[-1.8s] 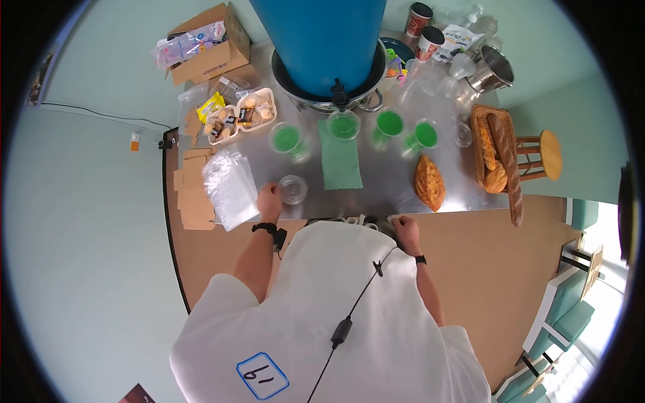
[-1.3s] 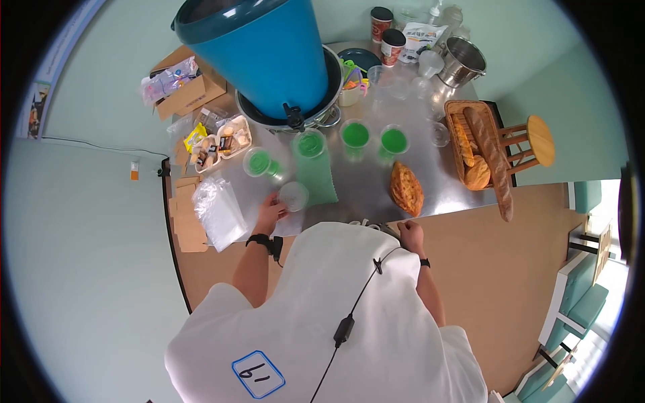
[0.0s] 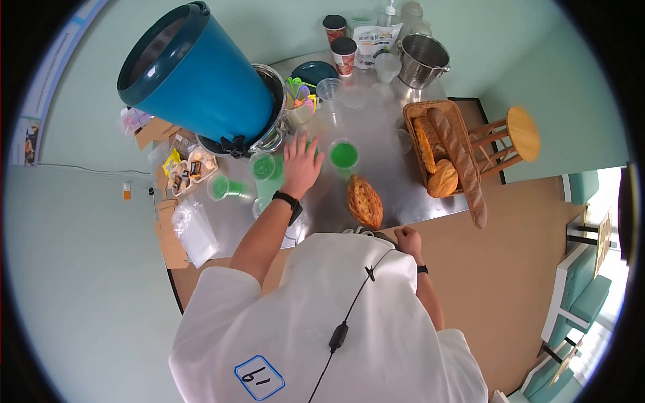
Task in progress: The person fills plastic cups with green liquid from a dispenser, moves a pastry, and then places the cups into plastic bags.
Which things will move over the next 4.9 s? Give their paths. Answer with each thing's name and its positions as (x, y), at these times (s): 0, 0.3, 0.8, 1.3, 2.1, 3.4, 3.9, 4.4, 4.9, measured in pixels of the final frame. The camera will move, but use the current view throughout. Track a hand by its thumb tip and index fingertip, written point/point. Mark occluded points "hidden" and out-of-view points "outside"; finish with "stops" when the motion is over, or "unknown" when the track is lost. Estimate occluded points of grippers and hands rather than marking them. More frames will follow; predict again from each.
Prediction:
clear plastic lid: (260, 210) (260, 210) (260, 210) (261, 211) (349, 155) hidden (340, 155) stops
golden oval pastry: (365, 201) (365, 201) (365, 201) (365, 201) (365, 201) (365, 201) (358, 197) (379, 190) (380, 201)
clear plastic bag: hidden hidden hidden hidden hidden hidden hidden (192, 232) (224, 246)
left hand: (321, 155)/(316, 141) (321, 154)/(318, 135) (308, 180)/(304, 161) (254, 212)/(252, 215) (339, 157)/(340, 152) (365, 159)/(359, 141) (256, 222)/(255, 223) (204, 246)/(203, 249) (220, 264)/(220, 261)
right hand: (396, 230)/(399, 235) (397, 224)/(400, 228) (394, 225)/(397, 229) (393, 225)/(396, 228) (408, 232)/(410, 236) (403, 229)/(405, 233) (356, 215)/(366, 190) (359, 200)/(379, 186) (235, 224)/(237, 227)

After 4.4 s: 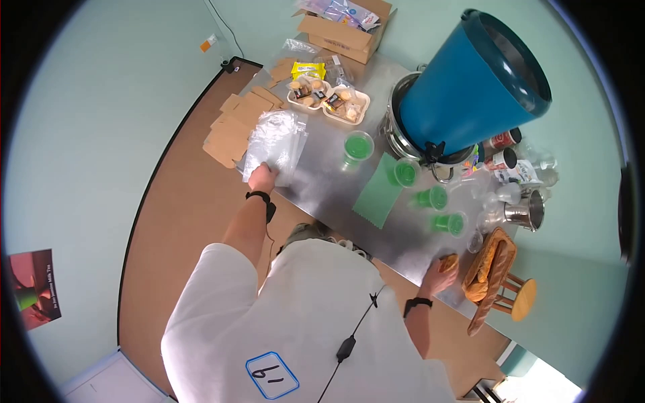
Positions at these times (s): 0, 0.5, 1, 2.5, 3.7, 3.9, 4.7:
clear plastic cup of green liquid: (357, 148) (357, 148) (357, 148) (354, 144) (330, 191) (325, 187) (326, 188)
clear plastic bag: (274, 147) (317, 199) (338, 195) (330, 193) (325, 179) (322, 177) (329, 184)
left hand: (274, 170)/(267, 170) (290, 208)/(293, 205) (333, 205)/(335, 196) (317, 178)/(311, 186) (327, 172)/(323, 178) (321, 170)/(316, 175) (320, 178)/(314, 177)
right hand: (438, 261)/(457, 264) (357, 196)/(348, 197) (337, 192)/(336, 197) (349, 147)/(363, 119) (320, 198)/(339, 175) (314, 195)/(334, 170) (347, 195)/(343, 195)

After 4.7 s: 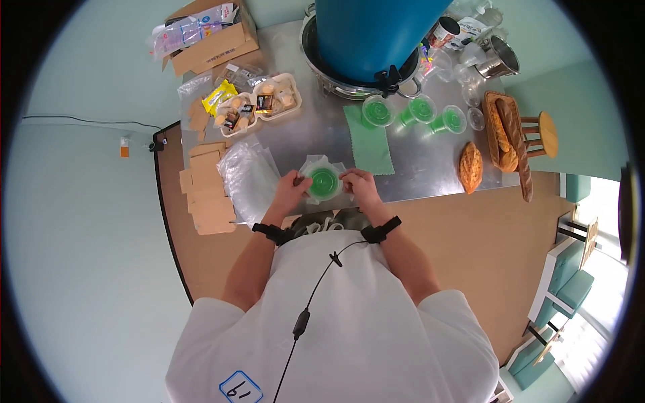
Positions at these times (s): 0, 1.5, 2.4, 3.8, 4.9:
clear plastic cup of green liquid: (322, 182) (317, 181) (311, 183) (319, 186) (307, 180)
left hand: (310, 180)/(305, 183) (297, 185)/(298, 183) (315, 199)/(310, 199) (307, 181)/(299, 186) (283, 180)/(277, 176)
right hand: (345, 176)/(341, 178) (350, 174)/(355, 171) (320, 195)/(313, 161) (337, 176)/(342, 185) (341, 170)/(344, 154)

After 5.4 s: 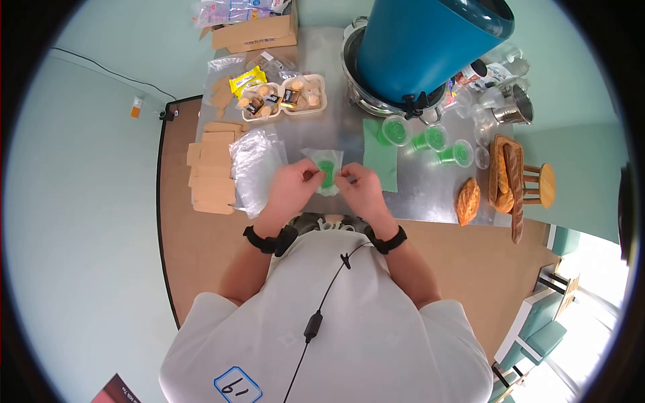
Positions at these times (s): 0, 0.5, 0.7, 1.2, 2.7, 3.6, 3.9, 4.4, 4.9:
clear plastic cup of green liquid: (324, 173) (324, 173) (335, 181) (443, 197) (504, 180) (492, 184) stops
golden oval pastry: (468, 200) (468, 200) (468, 200) (468, 200) (469, 199) (451, 203) (446, 203) stops
clear plastic bag: (324, 169) (332, 173) (339, 178) (421, 190) (495, 179) (488, 185) (496, 184) stops
clear plastic bag: hidden hidden hidden hidden hidden hidden hidden (264, 167) (341, 167)
left hand: (323, 176)/(317, 177) (298, 177)/(302, 167) (312, 187)/(313, 168) (349, 198)/(349, 178) (465, 216)/(474, 212) (447, 218)/(459, 210) (348, 175)/(342, 173) (275, 182)/(271, 184) (323, 185)/(321, 181)
right hand: (338, 179)/(340, 175) (339, 175)/(342, 156) (350, 181)/(350, 161) (457, 201)/(455, 194) (521, 173)/(519, 173) (515, 179)/(515, 180) (518, 180)/(530, 182) (404, 182)/(406, 175) (365, 161)/(360, 167)

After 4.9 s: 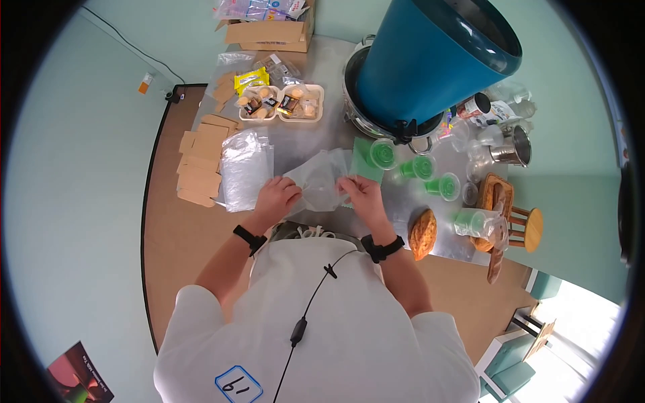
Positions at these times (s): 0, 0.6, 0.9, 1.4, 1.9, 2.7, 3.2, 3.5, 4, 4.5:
clear plastic cup of green liquid: (382, 154) (382, 154) (382, 154) (382, 153) (320, 195) (313, 202) (313, 202) (314, 198) (312, 193) (311, 193)
clear plastic bag: (319, 181) (312, 175) (314, 196) (308, 202) (299, 203) (301, 205) (311, 202) (314, 200) (316, 191) (313, 191)
left hand: (300, 196)/(299, 192) (284, 176)/(284, 177) (307, 181)/(307, 184) (297, 193)/(300, 195) (293, 192)/(296, 196) (302, 196)/(297, 198) (304, 196)/(299, 200) (300, 188)/(298, 191) (298, 179)/(302, 179) (296, 190)/(294, 175)
right hand: (343, 179)/(339, 185) (351, 178)/(342, 185) (348, 190)/(355, 191) (371, 164)/(393, 138) (321, 207)/(330, 175) (325, 201)/(333, 180) (336, 192)/(334, 197) (342, 186)/(340, 188) (333, 181)/(338, 173) (332, 185)/(335, 189)

